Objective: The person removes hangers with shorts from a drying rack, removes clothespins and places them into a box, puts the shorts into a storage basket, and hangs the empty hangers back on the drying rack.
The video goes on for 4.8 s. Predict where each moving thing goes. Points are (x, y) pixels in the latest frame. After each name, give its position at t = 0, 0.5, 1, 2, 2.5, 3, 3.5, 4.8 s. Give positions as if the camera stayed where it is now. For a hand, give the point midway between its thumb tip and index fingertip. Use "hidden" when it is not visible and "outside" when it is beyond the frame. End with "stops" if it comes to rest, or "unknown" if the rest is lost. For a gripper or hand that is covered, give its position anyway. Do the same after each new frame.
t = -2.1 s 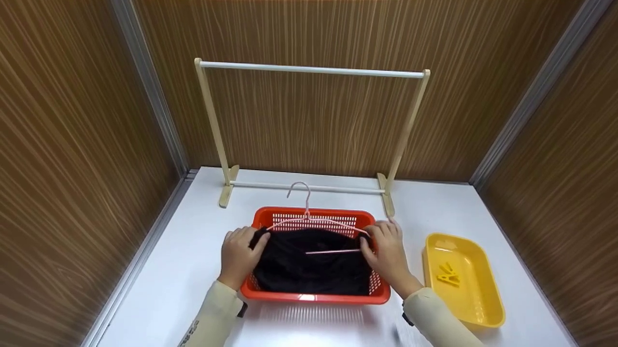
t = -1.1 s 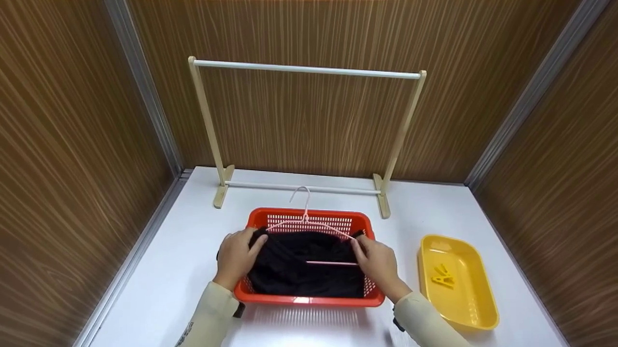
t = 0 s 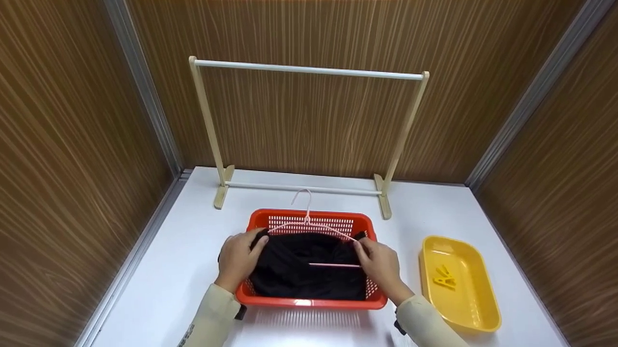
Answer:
pink wire hanger: (308, 231) (308, 232) (308, 232) (307, 231) (308, 231) (314, 228) (326, 225) (360, 201)
left hand: (272, 230) (271, 232) (271, 233) (270, 233) (270, 233) (268, 234) (272, 243) (276, 248)
right hand: (360, 243) (361, 244) (360, 243) (360, 243) (361, 243) (368, 239) (387, 234) (419, 224)

